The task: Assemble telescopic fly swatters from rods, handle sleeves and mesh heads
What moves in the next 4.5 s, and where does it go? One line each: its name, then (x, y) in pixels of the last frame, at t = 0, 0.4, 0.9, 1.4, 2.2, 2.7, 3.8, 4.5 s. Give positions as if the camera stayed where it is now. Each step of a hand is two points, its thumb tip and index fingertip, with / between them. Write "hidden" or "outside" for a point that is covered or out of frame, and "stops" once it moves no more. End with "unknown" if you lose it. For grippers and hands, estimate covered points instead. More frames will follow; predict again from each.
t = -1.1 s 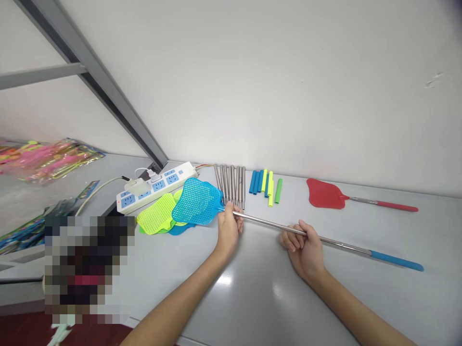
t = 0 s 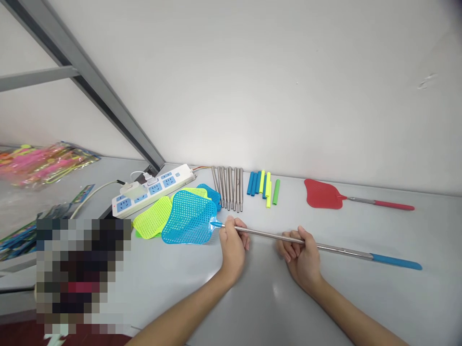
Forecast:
blue telescopic fly swatter: (285, 238) (288, 241) (286, 238) (283, 236) (289, 232) (307, 225) (319, 239) (327, 240)
left hand: (232, 218)/(244, 234) (240, 222)/(253, 241) (243, 221)/(256, 242) (227, 216)/(244, 221) (235, 209)/(246, 210) (278, 231)/(280, 215) (266, 251)/(253, 266) (280, 240)/(271, 254)
right hand: (299, 229)/(303, 254) (297, 228)/(301, 255) (295, 226)/(300, 252) (292, 226)/(299, 254) (297, 225)/(303, 252) (308, 216)/(314, 241) (324, 219)/(326, 245) (322, 223)/(322, 245)

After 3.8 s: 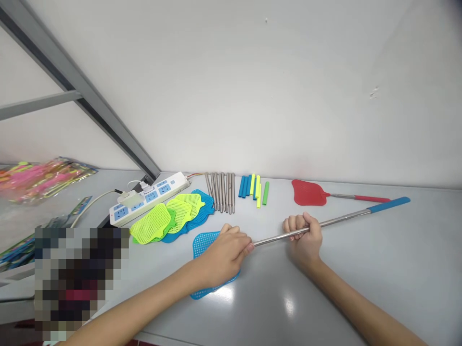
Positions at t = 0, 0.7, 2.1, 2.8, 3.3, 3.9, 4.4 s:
blue telescopic fly swatter: (300, 232) (309, 232) (304, 230) (309, 222) (313, 228) (316, 231) (300, 233)
left hand: (253, 246)/(242, 260) (267, 235)/(260, 250) (265, 241)/(261, 243) (263, 264)/(264, 218) (265, 270)/(269, 224) (265, 270)/(271, 231) (267, 252)/(262, 261)
right hand: (305, 213)/(308, 237) (305, 218)/(306, 238) (295, 217)/(297, 237) (306, 210)/(308, 227) (310, 216)/(312, 233) (309, 217)/(310, 236) (293, 220)/(295, 241)

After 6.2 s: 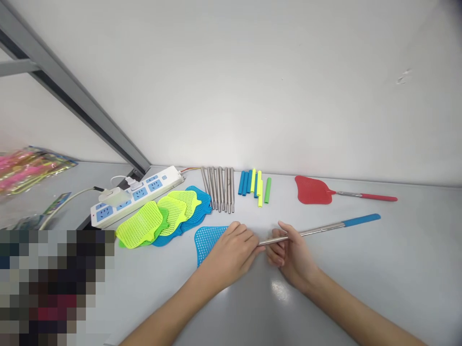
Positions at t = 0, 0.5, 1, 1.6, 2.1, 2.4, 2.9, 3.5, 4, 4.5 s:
blue telescopic fly swatter: (289, 237) (291, 233) (286, 237) (291, 250) (294, 246) (298, 243) (302, 242) (291, 240) (289, 238) (285, 236)
left hand: (263, 247)/(254, 254) (259, 248)/(253, 255) (260, 250)/(257, 258) (262, 261)/(263, 270) (270, 260)/(263, 271) (270, 259)/(266, 264) (271, 260)/(267, 273) (271, 257)/(270, 267) (267, 252)/(262, 266) (263, 248)/(262, 265)
right hand: (281, 225)/(286, 247) (279, 220)/(287, 242) (299, 212)/(308, 229) (303, 227)/(310, 249) (301, 220)/(310, 242) (304, 217)/(313, 238) (308, 216)/(318, 236) (297, 209)/(307, 225) (325, 195)/(338, 208) (324, 194)/(331, 213)

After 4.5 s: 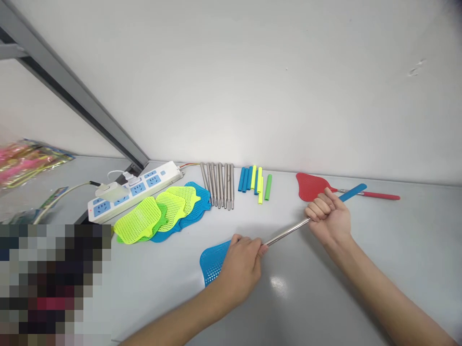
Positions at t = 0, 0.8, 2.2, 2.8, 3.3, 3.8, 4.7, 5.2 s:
blue telescopic fly swatter: (285, 234) (273, 242) (276, 237) (268, 245) (266, 245) (272, 247) stops
left hand: (262, 245)/(261, 262) (265, 247)/(260, 265) (272, 254)/(271, 274) (270, 248)/(272, 272) (270, 246)/(268, 268) (275, 252)/(266, 269) (274, 249)/(263, 267) (272, 246)/(265, 267)
right hand: (326, 191)/(332, 211) (307, 200)/(317, 217) (284, 171)/(291, 184) (267, 188)/(276, 200) (265, 188)/(271, 196) (282, 177)/(287, 184) (275, 184)/(284, 199) (272, 188)/(282, 203)

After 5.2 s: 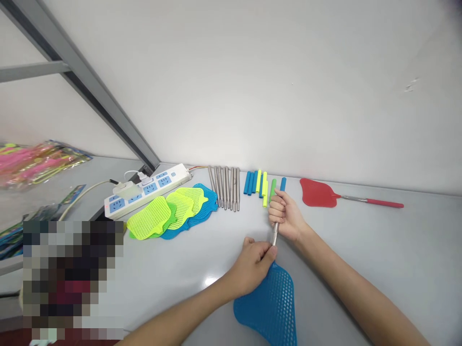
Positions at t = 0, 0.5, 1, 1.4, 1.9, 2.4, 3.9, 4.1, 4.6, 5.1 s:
blue telescopic fly swatter: (274, 249) (273, 247) (279, 249) (278, 250) (276, 252) (276, 251) (289, 207) (287, 209) (284, 209) (277, 197)
left hand: (276, 247)/(269, 266) (276, 246)/(269, 264) (283, 257)/(270, 269) (281, 257)/(268, 269) (280, 255)/(268, 270) (279, 254)/(268, 268) (255, 222)/(257, 216) (255, 223)/(256, 216) (253, 221)/(255, 216) (227, 198)/(228, 198)
right hand: (277, 191)/(286, 206) (275, 192)/(284, 201) (291, 181)/(300, 189) (284, 186)/(295, 197) (280, 190)/(289, 201) (277, 192)/(285, 203) (329, 172)/(335, 192) (326, 176)/(330, 196) (321, 178)/(324, 197) (326, 179)/(315, 188)

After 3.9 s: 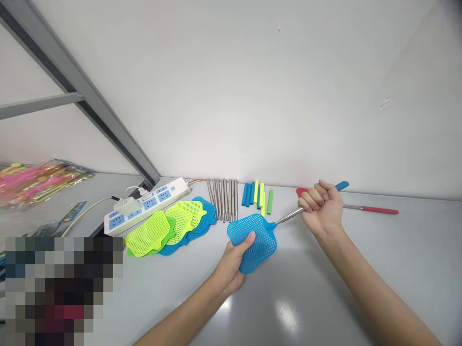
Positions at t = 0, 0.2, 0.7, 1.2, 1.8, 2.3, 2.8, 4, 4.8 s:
blue telescopic fly swatter: (286, 218) (284, 220) (281, 220) (274, 208) (274, 203) (273, 201) (276, 197) (281, 203) (293, 205)
left hand: (253, 234)/(255, 228) (253, 235)/(255, 228) (252, 234)/(253, 228) (225, 210)/(227, 211) (226, 215)/(228, 208) (218, 216)/(225, 207) (222, 211)/(225, 203) (228, 213)/(228, 228) (245, 227)/(242, 236)
right hand: (321, 182)/(328, 201) (318, 186)/(323, 205) (314, 188)/(318, 206) (319, 188)/(310, 198) (307, 194)/(307, 197) (311, 197)/(304, 193) (317, 189)/(307, 183) (316, 183)/(311, 188) (324, 181)/(322, 183)

